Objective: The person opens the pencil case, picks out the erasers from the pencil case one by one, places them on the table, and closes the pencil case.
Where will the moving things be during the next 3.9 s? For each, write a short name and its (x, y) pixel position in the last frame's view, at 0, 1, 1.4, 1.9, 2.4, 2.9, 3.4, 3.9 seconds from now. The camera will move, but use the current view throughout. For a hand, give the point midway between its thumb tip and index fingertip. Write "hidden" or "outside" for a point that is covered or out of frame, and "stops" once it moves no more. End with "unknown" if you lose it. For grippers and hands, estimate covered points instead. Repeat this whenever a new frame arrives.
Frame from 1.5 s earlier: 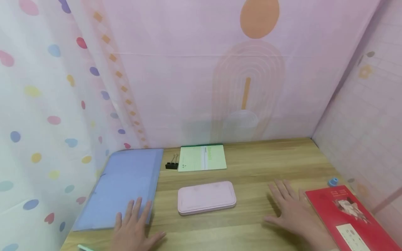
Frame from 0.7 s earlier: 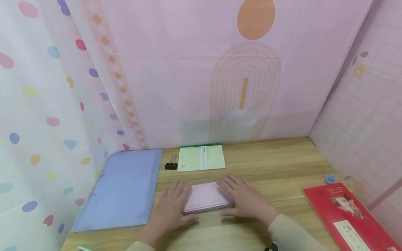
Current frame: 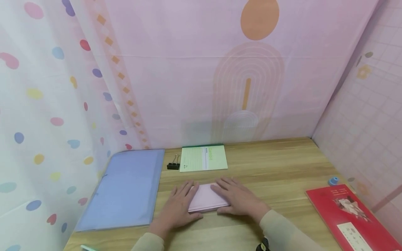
left hand: (192, 197) (192, 196) (192, 197) (175, 202) (177, 212) (178, 216) stops

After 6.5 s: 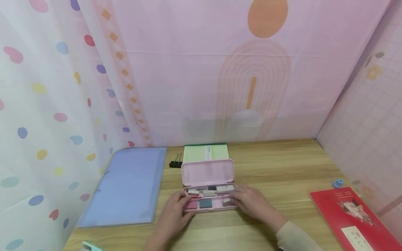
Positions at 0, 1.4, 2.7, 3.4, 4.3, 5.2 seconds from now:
white eraser with printed sleeve: (228, 203) (264, 177) stops
long white eraser: (225, 188) (225, 188) (225, 188) (224, 189) (245, 184) (266, 185)
right hand: (220, 198) (255, 175) (220, 187) (218, 188) (238, 182) (258, 185)

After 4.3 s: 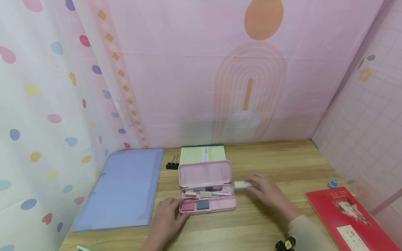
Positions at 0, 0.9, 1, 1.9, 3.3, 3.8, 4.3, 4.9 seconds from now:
long white eraser: (242, 185) (263, 186) (263, 186) hidden (264, 186) stops
small white eraser: (206, 194) (206, 194) (206, 194) (206, 194) (205, 191) (235, 189) (264, 196) (270, 196)
right hand: (235, 183) (255, 186) (255, 186) (228, 185) (197, 191) (221, 190) (253, 194) (259, 195)

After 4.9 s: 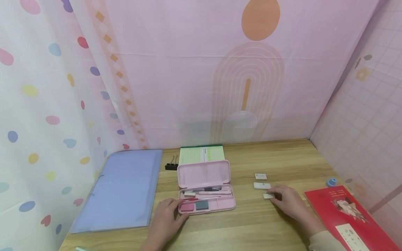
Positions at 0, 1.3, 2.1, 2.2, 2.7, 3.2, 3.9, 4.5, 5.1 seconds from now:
small white eraser: (190, 193) (190, 193) (189, 193) (190, 192) (229, 180) (261, 168) stops
right hand: (259, 195) (198, 193) (180, 193) (181, 192) (219, 180) (250, 168) (252, 166) (253, 165) (216, 191)

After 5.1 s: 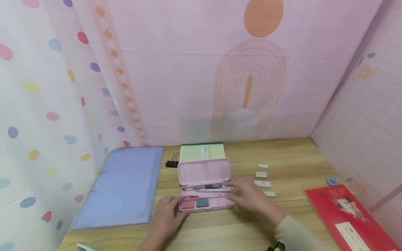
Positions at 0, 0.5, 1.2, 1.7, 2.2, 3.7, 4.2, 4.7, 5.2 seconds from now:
blue-gray eraser: (202, 202) (202, 202) (200, 203) (199, 205) (200, 205) (270, 205) stops
right hand: (216, 189) (195, 204) (191, 201) (191, 202) (190, 202) (256, 204) (255, 203) (209, 200) (182, 207)

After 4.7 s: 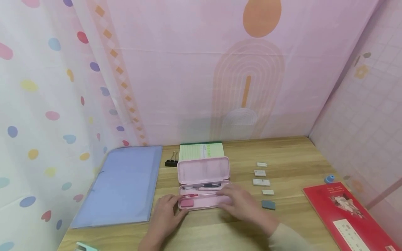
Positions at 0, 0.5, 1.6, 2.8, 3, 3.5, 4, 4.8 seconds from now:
pink eraser: (187, 203) (187, 203) (185, 204) (268, 178) (279, 177) stops
left hand: (177, 201) (176, 202) (177, 202) (176, 202) (176, 202) (176, 202) (176, 202) (174, 167)
right hand: (208, 198) (182, 205) (180, 202) (260, 175) (271, 174) (267, 175) (267, 176) (220, 160)

